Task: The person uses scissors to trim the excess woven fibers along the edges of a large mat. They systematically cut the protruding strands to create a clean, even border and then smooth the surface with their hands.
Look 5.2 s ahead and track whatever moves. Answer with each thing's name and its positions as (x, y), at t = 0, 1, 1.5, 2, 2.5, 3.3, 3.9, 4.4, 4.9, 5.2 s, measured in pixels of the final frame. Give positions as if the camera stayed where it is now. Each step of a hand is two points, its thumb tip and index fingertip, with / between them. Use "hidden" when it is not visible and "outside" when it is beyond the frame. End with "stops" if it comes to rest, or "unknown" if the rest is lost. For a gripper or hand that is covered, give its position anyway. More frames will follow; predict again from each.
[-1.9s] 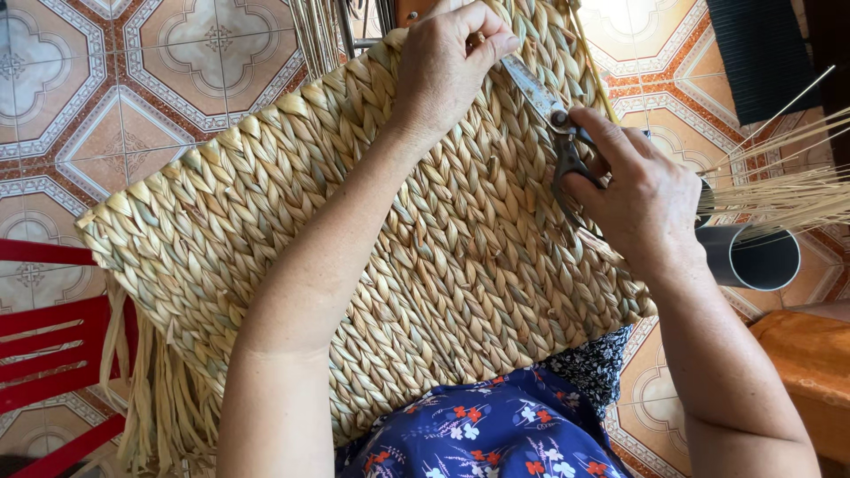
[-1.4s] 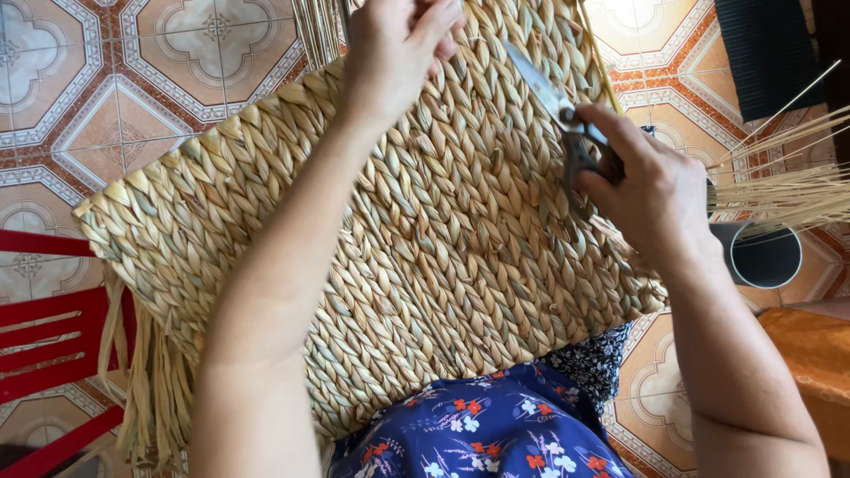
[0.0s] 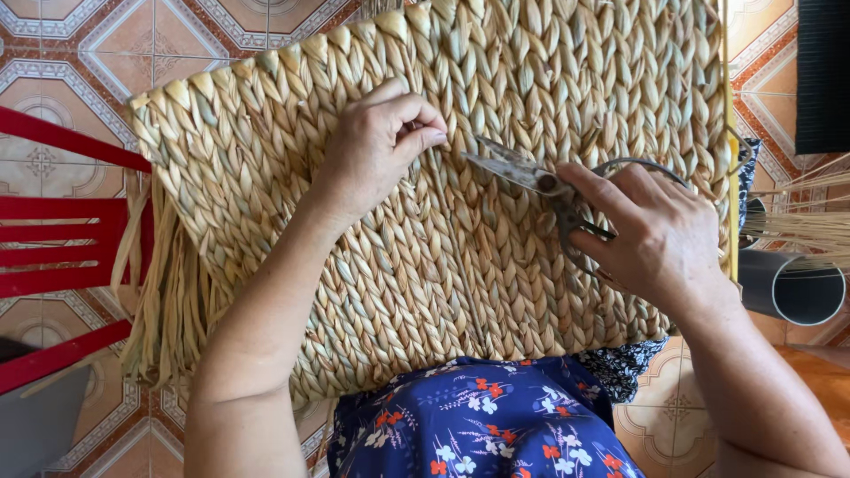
metal scissors with dark handles: (547, 183) (532, 120) (626, 113) (749, 121) (516, 145) (474, 129) (446, 122) (441, 118) (439, 119) (430, 116)
large woven fiber mat: (449, 199) (449, 199) (449, 199) (509, 185) (503, 170) stops
left hand: (447, 132)/(437, 135) (457, 54)/(444, 60) (246, 50)/(251, 54) (214, 136)/(212, 120) (375, 72)/(386, 37) (313, 15)/(308, 16) (341, 54)/(339, 56) (333, 52)/(311, 55) (332, 59)/(319, 62) (329, 57)/(318, 57)
right hand: (570, 239)/(563, 171) (546, 182)/(550, 111) (626, 179)/(652, 112) (721, 190)/(772, 124) (539, 200)/(535, 137) (499, 173)/(488, 117) (476, 178)/(465, 112) (472, 176)/(456, 106) (471, 178)/(457, 108) (462, 171)/(448, 103)

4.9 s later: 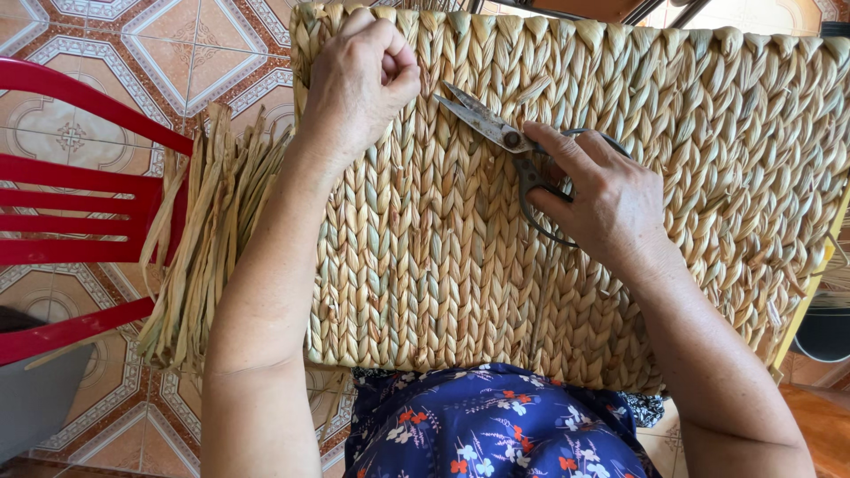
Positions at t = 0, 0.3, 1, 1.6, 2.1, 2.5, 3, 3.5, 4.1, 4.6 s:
metal scissors with dark handles: (511, 138) (502, 135) (478, 116) (526, 107) (434, 130) (429, 121) (429, 124) (416, 119) (404, 21) (390, 36)
left hand: (413, 67)/(402, 68) (412, 66)/(403, 64) (416, 63)/(405, 63) (272, 7)/outside (351, 72)/(333, 76) (339, 66)/(321, 70) (344, 73)/(326, 80) (334, 44)/(317, 54) outside outside
right hand: (530, 198)/(533, 130) (522, 190)/(525, 125) (501, 169)/(498, 106) (543, 160)/(546, 99) (467, 187)/(458, 118) (460, 180)/(449, 109) (462, 182)/(450, 114) (444, 169)/(431, 109) (441, 80)/(427, 8) (422, 88)/(405, 25)

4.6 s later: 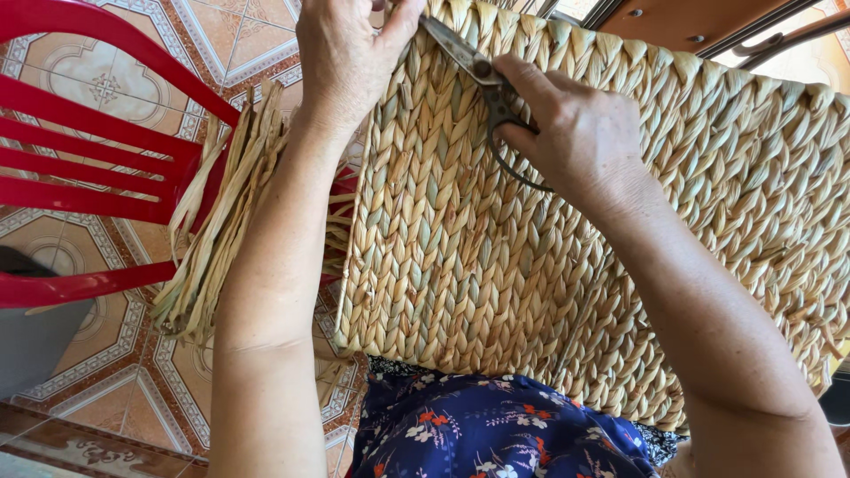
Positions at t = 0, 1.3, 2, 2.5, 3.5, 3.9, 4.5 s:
metal scissors with dark handles: (482, 69) (466, 198) (585, 259) (614, 273) (602, 260) (573, 254) (524, 249)
left hand: outside (381, 156)/(368, 160) (412, 190)/(405, 173) (551, 192)/(546, 187) (518, 144)/(513, 149) (475, 203)/(454, 190) (475, 197)/(466, 198)
right hand: (502, 123)/(501, 62) (494, 248)/(492, 185) (597, 317)/(610, 259) (619, 329)/(644, 274) (611, 312)/(627, 262) (584, 310)/(600, 253) (541, 298)/(546, 246)

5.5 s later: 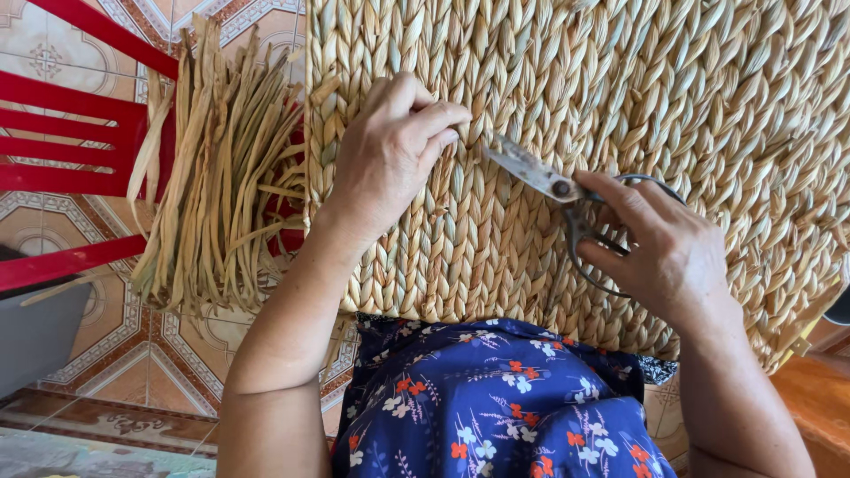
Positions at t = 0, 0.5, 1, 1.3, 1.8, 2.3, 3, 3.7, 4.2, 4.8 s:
metal scissors with dark handles: (562, 189) (534, 191) (594, 188) (559, 180) (543, 175) (549, 209) (509, 222) (522, 223) (493, 234) (499, 236)
left hand: (458, 134)/(461, 120) (461, 133)/(453, 135) (475, 161)/(466, 142) (476, 130)/(463, 131) (476, 124)/(462, 128) (437, 168)/(433, 152) (430, 174)/(417, 170) (369, 150)/(361, 151) (414, 194)/(389, 196) (325, 151)/(320, 152)
right hand: (582, 244)/(588, 178) (559, 244)/(556, 181) (611, 247)/(624, 180) (583, 239)/(587, 166) (565, 226)/(564, 163) (569, 252)/(569, 196) (538, 269)/(528, 206) (550, 266)/(540, 209) (524, 283)/(508, 220) (524, 268)/(516, 227)

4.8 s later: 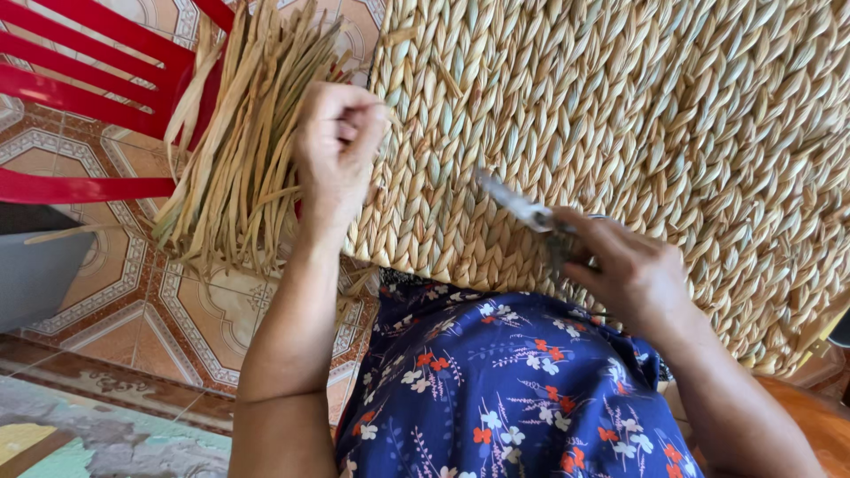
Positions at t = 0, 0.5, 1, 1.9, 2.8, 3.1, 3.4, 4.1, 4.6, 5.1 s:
metal scissors with dark handles: (541, 219) (622, 193) (511, 193) (517, 140) (491, 217) (495, 219) (486, 222) (548, 221) (537, 223) (573, 231)
large woven fiber mat: (651, 113) (685, 102) (673, 116) stops
left hand: (379, 106)/(373, 107) (410, 102)/(414, 81) (402, 147)/(411, 129) (448, 94)/(443, 93) (419, 175)/(408, 178) (418, 177)/(408, 180) (423, 170)/(409, 177) (449, 173)/(473, 159) (456, 172)/(476, 171) (452, 153)/(477, 154)
right hand: (561, 255)/(562, 210) (624, 244)/(643, 193) (534, 240)/(535, 181) (539, 194)/(542, 128) (521, 264)/(508, 200) (523, 265)/(511, 201) (519, 268)/(499, 210) (569, 273)/(568, 206) (561, 269)/(554, 204) (591, 270)/(594, 224)

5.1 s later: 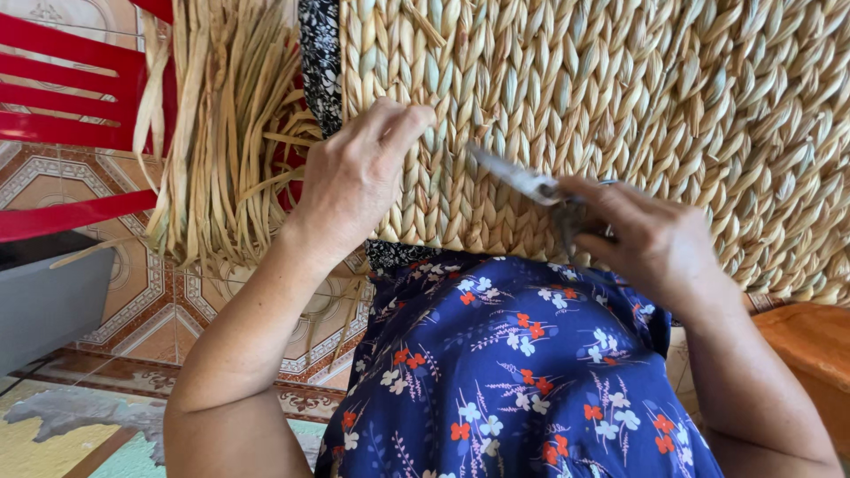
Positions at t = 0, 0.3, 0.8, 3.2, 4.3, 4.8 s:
metal scissors with dark handles: (547, 191) (589, 198) (571, 233) outside outside (781, 112)
large woven fiber mat: (657, 66) (657, 66) (657, 66) outside (664, 14) (653, 33)
left hand: (400, 126)/(425, 123) (473, 226)/(479, 200) (473, 216)/(461, 214) (512, 6)/outside (311, 47)/(312, 37) (454, 22)/outside
right hand: (572, 231)/(567, 181) (608, 248)/(613, 188) (603, 272)/(587, 211) outside outside (757, 170)/(827, 105)

